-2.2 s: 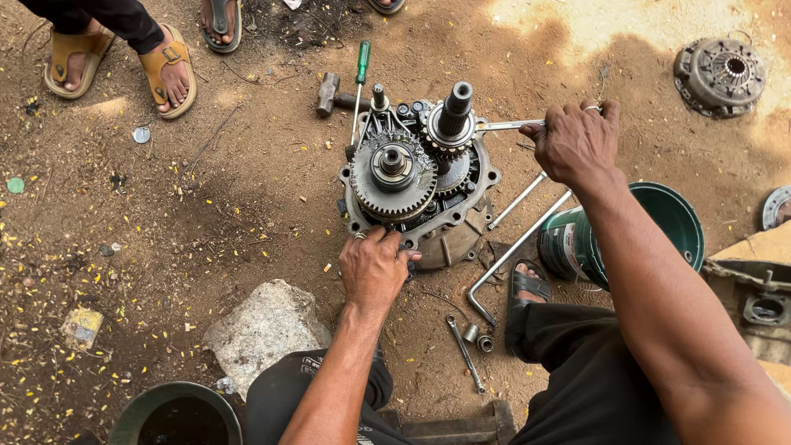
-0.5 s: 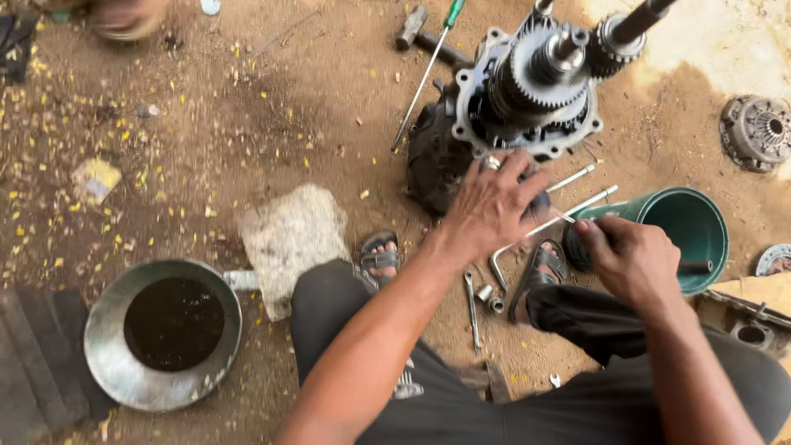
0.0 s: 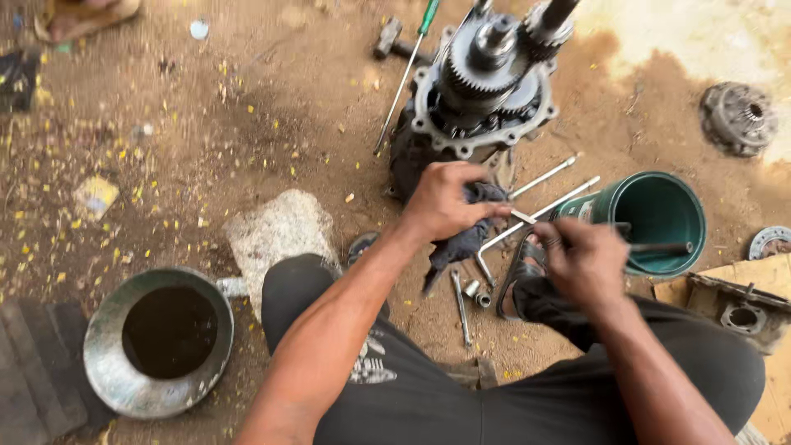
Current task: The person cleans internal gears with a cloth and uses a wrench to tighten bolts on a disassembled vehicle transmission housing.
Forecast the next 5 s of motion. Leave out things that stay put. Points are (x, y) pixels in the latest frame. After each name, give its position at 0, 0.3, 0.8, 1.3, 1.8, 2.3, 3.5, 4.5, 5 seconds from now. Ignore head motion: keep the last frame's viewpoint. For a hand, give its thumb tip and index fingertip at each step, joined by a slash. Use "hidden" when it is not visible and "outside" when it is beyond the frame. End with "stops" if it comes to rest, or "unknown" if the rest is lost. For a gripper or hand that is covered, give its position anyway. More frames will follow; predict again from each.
long silver ring wrench: (529, 220) (487, 217) (456, 189) (369, 77) (402, 108) (425, 123) (403, 121) (428, 127) (431, 126)
dark blue-grey cloth: (463, 232) (445, 209) (466, 254) (566, 177) (581, 151) (582, 149) (571, 144) (589, 155) (598, 160)
left hand: (506, 219)/(488, 199) (451, 138)/(437, 153) (473, 188)/(485, 189) (383, 67)/(365, 75) (410, 103)/(419, 94) (438, 110)/(432, 96) (418, 118)/(398, 145) (432, 131)/(429, 142) (429, 130)/(429, 136)
right hand: (534, 224)/(547, 238) (502, 233)/(501, 249) (470, 246)/(488, 196) (581, 198)/(555, 167) (568, 127)/(580, 115) (572, 128)/(587, 112) (558, 127)/(577, 111) (580, 133)/(587, 108) (592, 138)/(599, 120)

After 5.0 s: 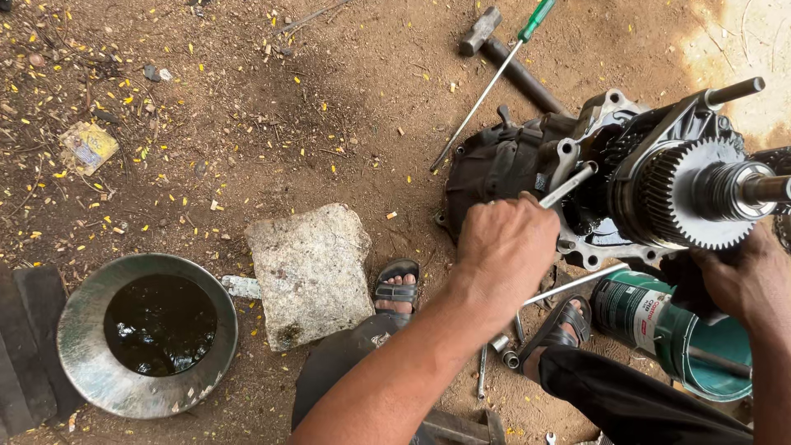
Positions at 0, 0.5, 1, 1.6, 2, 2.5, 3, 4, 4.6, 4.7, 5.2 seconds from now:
long silver ring wrench: (525, 215) (523, 209) (494, 189) (636, 394) (708, 422) outside outside (736, 222) (705, 205) (702, 200) (701, 182)
dark blue-grey cloth: (692, 279) (693, 284) (717, 327) (542, 423) (526, 409) outside (580, 356) (550, 337) (562, 343) (561, 345) (548, 331)
left hand: (523, 222)/(518, 225) (523, 210)/(513, 228) (507, 203)/(478, 198) (576, 408)/(564, 379) (570, 383)/(542, 363) outside (581, 371)/(586, 341) (544, 355)/(559, 343) (550, 347)/(564, 332) (554, 346)/(566, 331) (550, 331)/(566, 304)
right hand: (696, 252)/(712, 233) (692, 249)/(710, 229) (696, 284)/(726, 263) (612, 412)/(568, 363) (700, 414)/(640, 388) outside (773, 333)/(754, 306) (688, 229)/(669, 193) (666, 223)/(640, 197) (671, 219)/(656, 203) (696, 177)/(713, 191)

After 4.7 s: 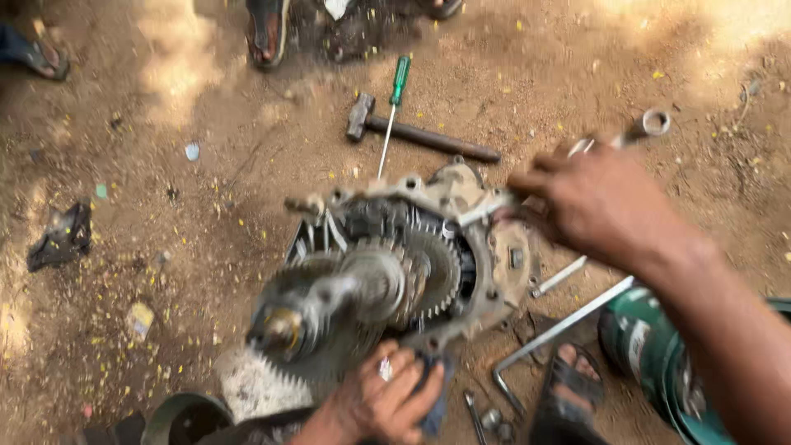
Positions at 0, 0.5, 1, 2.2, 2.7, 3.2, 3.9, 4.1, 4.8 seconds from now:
long silver ring wrench: (559, 173) (523, 178) (523, 175) outside hidden hidden hidden outside outside
dark blue-grey cloth: (433, 389) (422, 375) (429, 372) outside outside outside outside outside outside
left hand: (427, 391)/(438, 372) (428, 373)/(426, 344) (420, 376)/(424, 348) outside outside outside outside/(408, 419) outside/(408, 417) outside/(410, 421)
right hand: (512, 216)/(517, 193) (507, 163)/(568, 157) (518, 161)/(582, 153) outside outside outside (673, 432)/(673, 436) (675, 440)/outside outside

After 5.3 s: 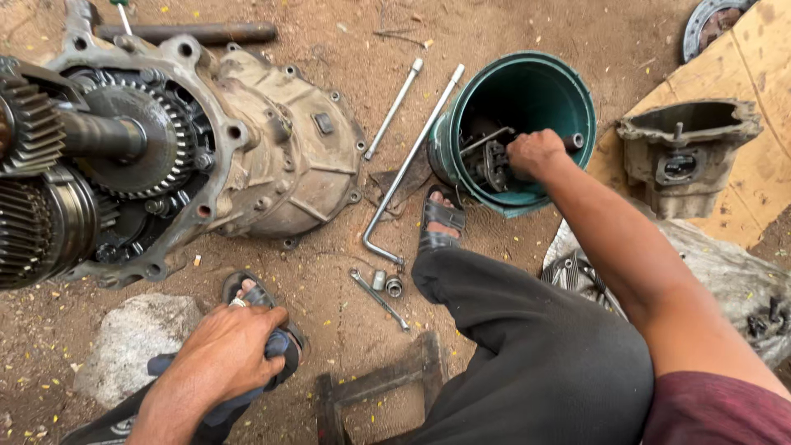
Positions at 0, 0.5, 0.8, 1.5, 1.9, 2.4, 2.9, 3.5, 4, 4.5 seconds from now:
dark blue-grey cloth: (253, 371) (282, 351) (320, 420) (339, 419) (340, 415) (313, 408) (307, 404) (295, 410) (297, 415) (288, 422)
metal gear shift lever with flange: (501, 162) (555, 134) (435, 266) (347, 277) (335, 287) (309, 295) (302, 287) (294, 312) (305, 298) (307, 328)
left hand: (281, 362)/(274, 329) (281, 369)/(313, 323) (359, 382)/(341, 301) (326, 341)/(363, 325) (350, 341)/(378, 304) (339, 349)/(344, 310) (334, 340)/(330, 334) (332, 350)/(315, 347) (333, 349)/(325, 340) (333, 371)/(327, 350)
right hand: (521, 160)/(520, 160) (592, 140)/(612, 133) (471, 306)/(500, 276) (365, 323)/(361, 320) (355, 356)/(352, 334) (336, 381)/(336, 324) (355, 284)/(372, 271) (314, 322)/(347, 293) (335, 283)/(348, 273) (337, 337)/(336, 320)

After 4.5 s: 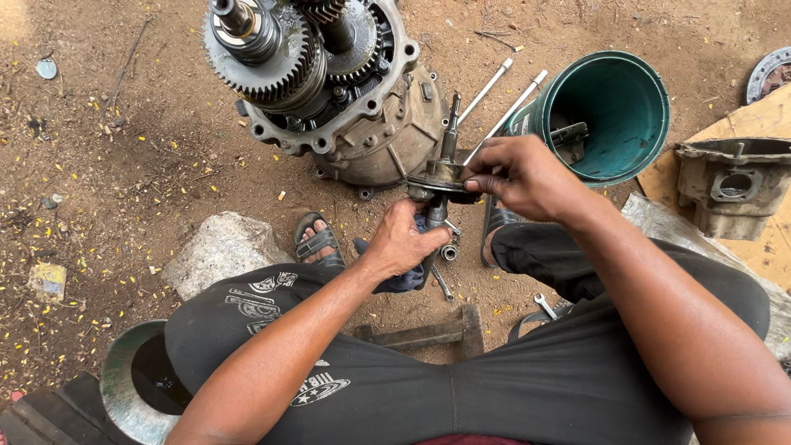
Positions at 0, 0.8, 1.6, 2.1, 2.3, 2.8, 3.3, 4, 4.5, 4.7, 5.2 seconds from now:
dark blue-grey cloth: (399, 272) (394, 282) (401, 269) (402, 267) (404, 269) (416, 269) (431, 277) (434, 267) (381, 247) (335, 249) (330, 223)
metal gear shift lever with flange: (442, 185) (438, 187) (434, 176) (429, 172) (431, 174) (435, 167) (417, 159) (371, 178) (385, 203) stops
left hand: (446, 231)/(435, 225) (441, 228)/(420, 207) (440, 226)/(416, 233) (436, 220)/(431, 216) (437, 221)/(431, 217) (449, 216)/(444, 215) (449, 213)/(447, 211) (405, 225)/(403, 218) (405, 240)/(396, 241) (405, 238)/(399, 227) (402, 226)/(385, 204)
right hand: (468, 190)/(465, 182) (575, 66)/(578, 28) (481, 163)/(474, 158) (466, 170)/(469, 160) (481, 178)/(476, 153) (547, 78)/(555, 92) (455, 232)/(436, 245) (484, 208)/(500, 206) (436, 244)/(432, 223) (443, 231)/(443, 197) (440, 186)/(443, 172)

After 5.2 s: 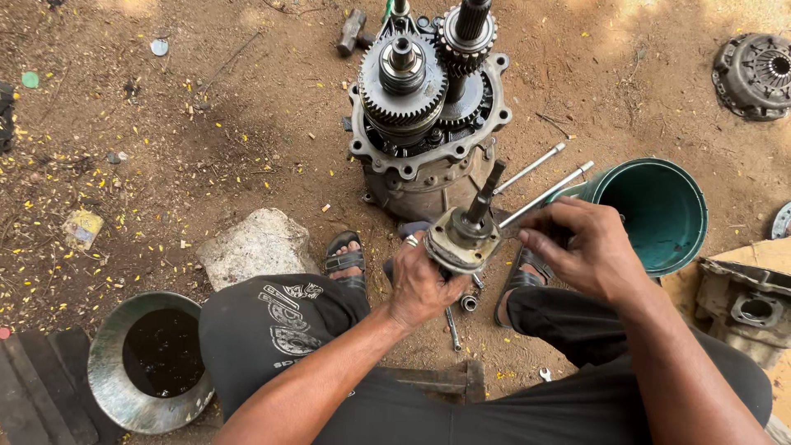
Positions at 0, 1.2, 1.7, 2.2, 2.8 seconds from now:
dark blue-grey cloth: (405, 247) (377, 252) (404, 263) (432, 274) (448, 308)
metal gear shift lever with flange: (463, 239) (463, 229) (445, 227) (455, 223) (440, 227)
left hand: (476, 269)/(464, 243) (456, 263)/(442, 240) (440, 255)/(427, 257) (458, 259)/(440, 262) (449, 278)/(450, 259)
right hand: (526, 240)/(529, 227) (473, 251)/(488, 245) (556, 197)/(550, 198) (570, 209)/(573, 196) (460, 331)/(457, 302)

